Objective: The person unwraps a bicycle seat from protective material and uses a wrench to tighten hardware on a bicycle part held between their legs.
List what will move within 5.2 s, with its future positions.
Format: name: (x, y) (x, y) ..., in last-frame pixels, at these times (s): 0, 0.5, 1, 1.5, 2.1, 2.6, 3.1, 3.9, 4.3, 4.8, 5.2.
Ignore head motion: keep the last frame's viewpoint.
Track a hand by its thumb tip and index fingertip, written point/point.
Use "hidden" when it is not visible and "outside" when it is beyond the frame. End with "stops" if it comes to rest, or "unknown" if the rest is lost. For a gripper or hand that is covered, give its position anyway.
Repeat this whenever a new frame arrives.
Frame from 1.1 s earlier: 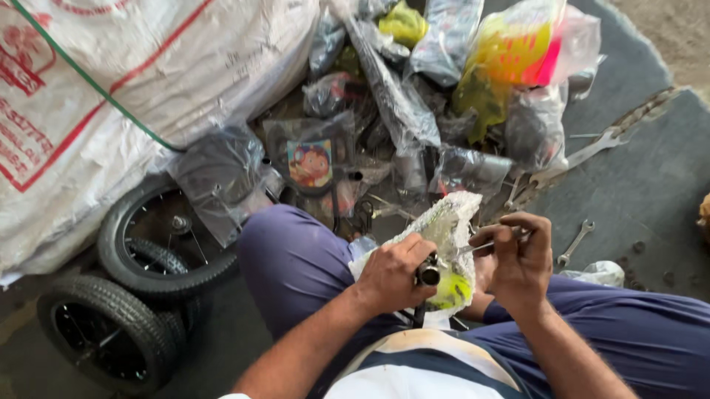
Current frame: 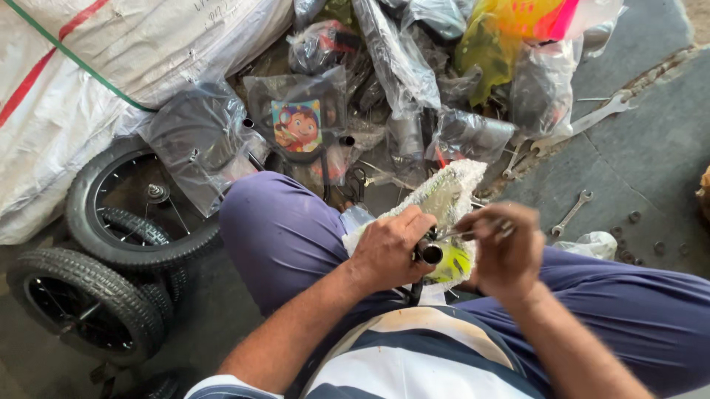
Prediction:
small steel wrench: (472, 232) (490, 221) (465, 238) (467, 238) (492, 219) (462, 244) (499, 205) (466, 232) (469, 204) (464, 229) (486, 218)
right hand: (487, 209)/(495, 202) (503, 202)/(507, 192) (475, 225)/(484, 219) (477, 225)/(486, 217) (512, 203)/(518, 184) (469, 241)/(483, 224) (520, 179)/(517, 172) (477, 221)/(486, 209) (483, 180)/(482, 177) (470, 220)/(478, 210) (508, 197)/(507, 188)

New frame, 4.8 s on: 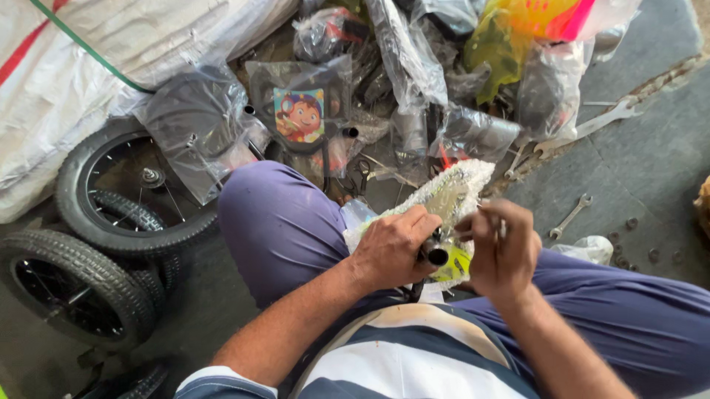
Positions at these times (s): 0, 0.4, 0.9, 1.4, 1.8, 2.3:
small steel wrench: (472, 231) (494, 221) (483, 206) (474, 229) (495, 214) (467, 209)
right hand: (478, 222)/(487, 212) (518, 201)/(517, 192) (505, 178)/(499, 174) (484, 208)/(490, 202) (512, 195)/(514, 184) (481, 173)/(479, 167)

